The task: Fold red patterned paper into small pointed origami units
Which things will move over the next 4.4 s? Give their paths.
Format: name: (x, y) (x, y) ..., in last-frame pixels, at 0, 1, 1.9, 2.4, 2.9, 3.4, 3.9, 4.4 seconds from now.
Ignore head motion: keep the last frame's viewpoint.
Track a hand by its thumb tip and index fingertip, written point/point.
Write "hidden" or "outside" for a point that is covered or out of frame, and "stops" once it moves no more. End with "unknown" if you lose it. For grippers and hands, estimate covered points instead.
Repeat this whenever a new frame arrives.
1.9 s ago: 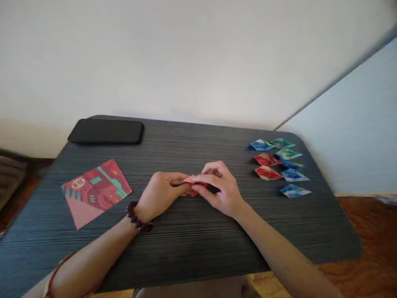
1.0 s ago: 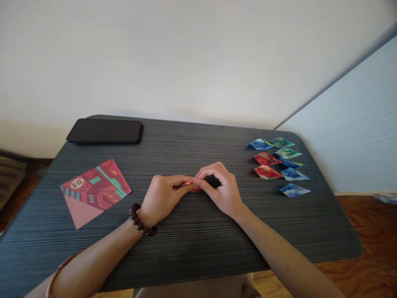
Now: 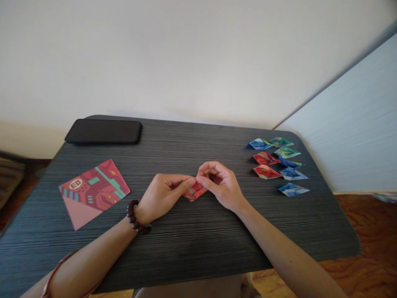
folded red patterned paper: (195, 190) (191, 176) (194, 187) stops
left hand: (194, 182)/(199, 186) (194, 186)/(196, 178) (197, 194)/(197, 193) (196, 186)/(197, 184) (196, 194)/(198, 185) (197, 195)/(196, 186) (194, 182)/(198, 187) (194, 181)/(198, 187)
right hand: (199, 179)/(200, 171) (201, 174)/(203, 180) (199, 177)/(201, 183) (200, 175)/(200, 181) (200, 176)/(198, 178) (199, 178)/(197, 179) stops

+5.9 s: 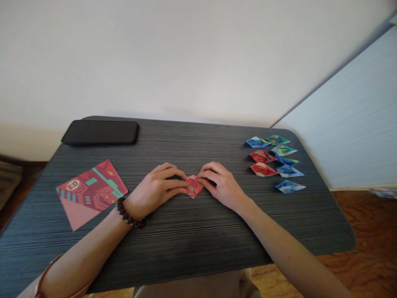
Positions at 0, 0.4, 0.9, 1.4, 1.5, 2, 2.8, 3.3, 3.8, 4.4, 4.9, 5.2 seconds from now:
folded red patterned paper: (194, 185) (194, 185) (194, 184) (193, 186) (193, 186) (194, 188) (194, 188) (195, 189) (194, 189) (195, 188) (197, 184) (196, 177)
left hand: (186, 190)/(191, 189) (183, 189)/(190, 186) (185, 189)/(189, 184) (184, 183)/(185, 182) (185, 182)/(184, 182) (186, 184)/(185, 185) (186, 183)/(190, 179) (186, 185)/(192, 180) (188, 186)/(192, 181) (188, 187)/(192, 181) (185, 186)/(193, 178) (184, 181)/(191, 176)
right hand: (201, 181)/(195, 179) (202, 192)/(195, 185) (203, 185)/(197, 182) (200, 180)/(201, 184) (200, 180)/(201, 184) (199, 179)/(200, 182) (200, 181)/(206, 181) (201, 182)/(206, 182) (200, 182)/(203, 180) (197, 184)/(203, 179) (210, 185)/(197, 181) (205, 180)/(200, 177)

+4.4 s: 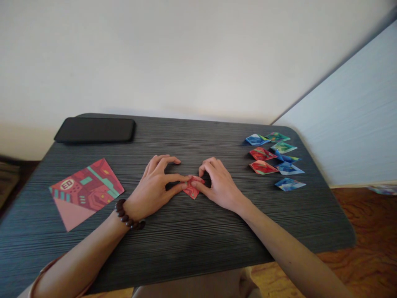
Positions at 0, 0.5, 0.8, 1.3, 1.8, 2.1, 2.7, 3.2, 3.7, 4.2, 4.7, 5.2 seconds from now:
folded red patterned paper: (193, 186) (195, 182) (193, 175) (193, 180) (191, 183) (190, 185) (191, 186) (187, 185) (187, 185) (193, 176) (192, 175) (192, 179)
left hand: (185, 185)/(190, 179) (182, 184)/(190, 175) (182, 179)/(189, 174) (188, 183)/(188, 175) (186, 183)/(187, 180) (178, 186)/(187, 182) (181, 192)/(186, 186) (175, 202)/(191, 190) (177, 194)/(193, 186) (191, 180)/(193, 174) (190, 178)/(192, 174) (193, 183)/(193, 180)
right hand: (195, 182)/(201, 177) (208, 182)/(194, 179) (202, 178)/(197, 175) (197, 181)/(194, 173) (199, 182)/(194, 180) (201, 186)/(193, 183) (203, 192)/(194, 186) (202, 191)/(190, 183) (202, 189)/(192, 182) (201, 179)/(195, 172) (198, 178)/(197, 176) (198, 181)/(198, 181)

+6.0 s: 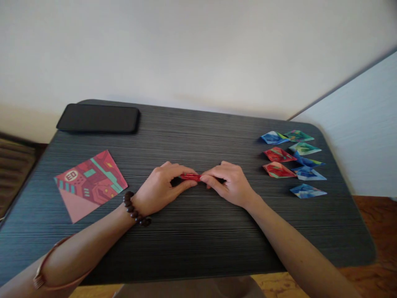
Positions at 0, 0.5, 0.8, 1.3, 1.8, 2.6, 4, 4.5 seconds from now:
folded red patterned paper: (194, 177) (197, 183) (196, 182) (197, 186) (198, 184) stops
left hand: (196, 183)/(198, 176) (194, 182)/(199, 187) (190, 177)/(193, 193) (196, 183)/(199, 190) (193, 180)/(197, 185) (194, 185)/(199, 189) (195, 182)/(202, 161) (192, 183)/(201, 162)
right hand: (203, 180)/(202, 181) (204, 183)/(205, 190) (206, 181)/(206, 190) (202, 185)/(201, 188) (206, 182)/(208, 190) (204, 185)/(208, 196) (199, 193)/(208, 198) (201, 184)/(207, 193)

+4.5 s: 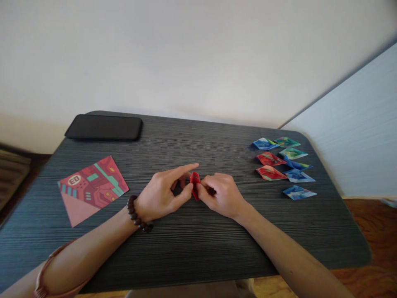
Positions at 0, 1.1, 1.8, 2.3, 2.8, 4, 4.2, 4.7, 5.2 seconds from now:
left hand: (190, 185)/(198, 166) (188, 182)/(176, 190) (190, 182)/(178, 188) (188, 184)/(178, 190) (187, 182)/(189, 182) (193, 188)/(195, 177) (192, 188)/(193, 180) (195, 191)/(195, 187) (199, 192)/(187, 199)
right hand: (198, 187)/(204, 195) (198, 185)/(204, 193) (198, 186)/(205, 195) (198, 185)/(198, 179) (203, 184)/(198, 182) (208, 187)/(197, 186) (203, 189)/(197, 186) (200, 185)/(201, 189) (198, 186)/(198, 190)

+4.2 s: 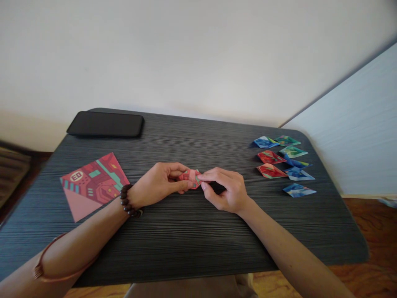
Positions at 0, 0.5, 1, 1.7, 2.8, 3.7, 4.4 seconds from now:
folded red patterned paper: (192, 179) (193, 181) (191, 185) (196, 187) (193, 181) (192, 184) (197, 190)
left hand: (194, 185)/(194, 178) (197, 188)/(196, 184) (200, 188)/(188, 196) (195, 183)/(194, 186) (199, 194)/(193, 187) (200, 195)/(195, 195) (196, 181)/(195, 186)
right hand: (205, 186)/(199, 182) (202, 182)/(202, 186) (200, 183)/(199, 187) (202, 185)/(201, 188) (203, 181)/(204, 187) (202, 183)/(201, 188) (203, 186)/(204, 193)

